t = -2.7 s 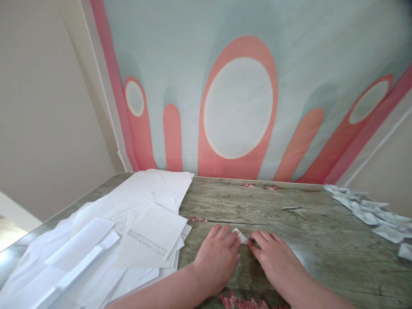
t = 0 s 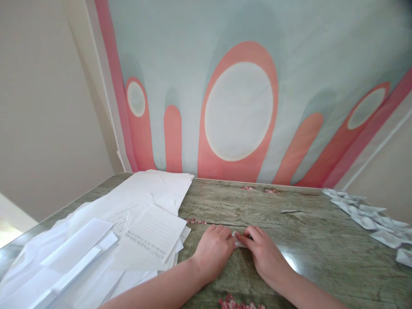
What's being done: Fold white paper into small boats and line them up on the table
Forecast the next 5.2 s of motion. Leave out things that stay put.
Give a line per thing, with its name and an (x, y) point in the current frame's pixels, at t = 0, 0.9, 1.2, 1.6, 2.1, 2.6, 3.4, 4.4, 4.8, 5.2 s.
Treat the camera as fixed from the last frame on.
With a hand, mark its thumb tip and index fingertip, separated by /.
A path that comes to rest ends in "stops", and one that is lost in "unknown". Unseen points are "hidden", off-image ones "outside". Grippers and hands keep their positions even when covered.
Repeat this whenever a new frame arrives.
left hand: (235, 248)/(233, 246) (238, 247)/(241, 242) (241, 252)/(247, 239) (244, 253)/(248, 238) (238, 248)/(247, 234) (233, 246)/(244, 239) (234, 255)/(238, 246) (230, 266)/(240, 248) (236, 253)/(236, 251) (236, 247)/(236, 248)
right hand: (244, 243)/(237, 241) (247, 244)/(240, 232) (248, 247)/(240, 233) (246, 246)/(244, 232) (249, 243)/(241, 233) (251, 246)/(235, 239) (254, 256)/(234, 251) (250, 256)/(232, 244) (243, 252)/(234, 250) (245, 250)/(238, 249)

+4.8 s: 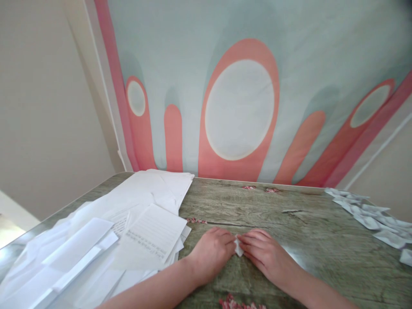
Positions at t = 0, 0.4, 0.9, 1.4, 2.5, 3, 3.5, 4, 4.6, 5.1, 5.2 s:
left hand: (237, 252)/(237, 250) (237, 246)/(237, 247) (233, 238)/(231, 242) (233, 242)/(235, 236) (244, 264)/(241, 245) (241, 262)/(241, 245) (241, 262)/(239, 247) (237, 258)/(238, 249) stops
right hand: (244, 252)/(235, 249) (246, 250)/(239, 248) (247, 241)/(245, 248) (246, 240)/(247, 247) (247, 241)/(249, 246) (247, 244)/(241, 244) (245, 248)/(239, 249) (247, 251)/(242, 253) (247, 256)/(241, 249) (254, 262)/(240, 253) (254, 262)/(241, 252)

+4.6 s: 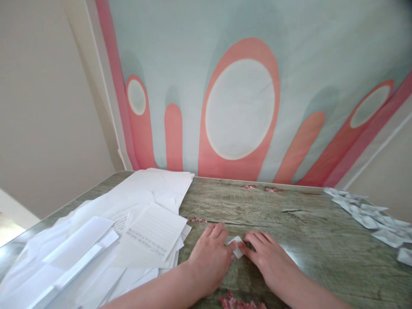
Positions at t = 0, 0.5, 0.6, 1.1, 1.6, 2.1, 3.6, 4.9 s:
left hand: (236, 257)/(237, 245) (236, 258)/(237, 245) (236, 257)/(236, 245) (236, 257)/(234, 248) (235, 260)/(235, 246) (236, 256)/(234, 248) (233, 241)/(233, 245) (239, 239)/(232, 244)
right hand: (247, 254)/(241, 248) (254, 261)/(240, 252) (254, 260)/(240, 251) (252, 255)/(241, 249) (249, 246)/(237, 241) (256, 250)/(237, 243) (248, 244)/(249, 250) (246, 246)/(253, 258)

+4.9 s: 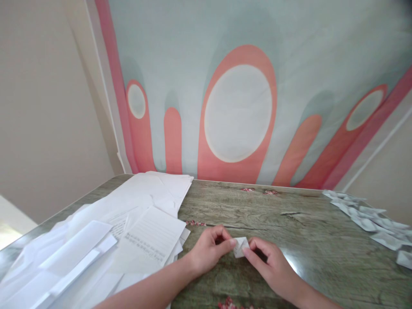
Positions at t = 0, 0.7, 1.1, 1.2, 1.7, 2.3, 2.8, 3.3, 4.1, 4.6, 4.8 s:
small folded white paper: (241, 247) (242, 256) (242, 249) (241, 248) (239, 247) (238, 246) stops
left hand: (238, 243)/(231, 248) (240, 246)/(243, 251) (242, 256)/(238, 245) (241, 263)/(237, 248) (234, 255)/(235, 257) (233, 249)/(233, 252) (233, 244)/(231, 246) (232, 243)/(230, 244) (232, 242)/(231, 244) (233, 244)/(231, 246) (234, 246)/(231, 246)
right hand: (245, 250)/(252, 262) (253, 252)/(242, 246) (251, 251)/(245, 253) (251, 249)/(246, 252) (246, 250)/(244, 256) (245, 244)/(245, 254) (244, 243)/(245, 249) (245, 244)/(243, 244) (250, 256)/(237, 248) stops

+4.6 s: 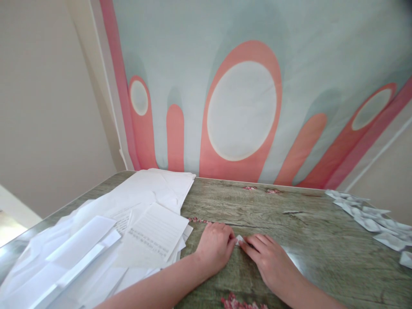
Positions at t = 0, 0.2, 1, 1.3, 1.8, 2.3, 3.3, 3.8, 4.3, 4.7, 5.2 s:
left hand: (235, 241)/(233, 242) (236, 243)/(233, 243) (239, 258)/(239, 247) (241, 262)/(239, 246) (241, 258)/(238, 246) (242, 257)/(241, 243) (241, 256)/(240, 246) (243, 259)/(241, 245) stops
right hand: (250, 252)/(240, 246) (250, 252)/(240, 247) (248, 252)/(238, 247) (248, 252)/(238, 246) (252, 251)/(242, 247) (251, 247)/(238, 240) (257, 246)/(240, 245) unknown

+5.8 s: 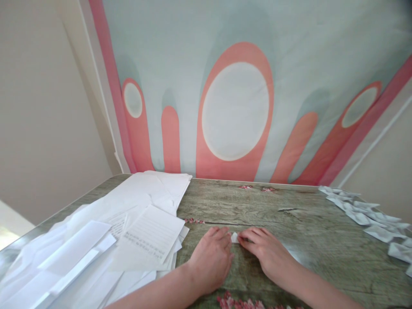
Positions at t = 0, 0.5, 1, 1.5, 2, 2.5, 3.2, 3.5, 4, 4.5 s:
left hand: (237, 257)/(235, 244) (235, 253)/(234, 245) (233, 255)/(235, 243) (231, 250)/(236, 246) (230, 247)/(233, 242) (228, 245)/(234, 237) (234, 247)/(234, 247) (235, 246)/(232, 248) (236, 245)/(234, 248) (236, 245)/(232, 253)
right hand: (247, 249)/(236, 245) (248, 248)/(236, 245) (247, 250)/(237, 245) (249, 245)/(239, 243) (242, 241)/(243, 244) (242, 245)/(240, 238) (240, 244)/(243, 252) stops

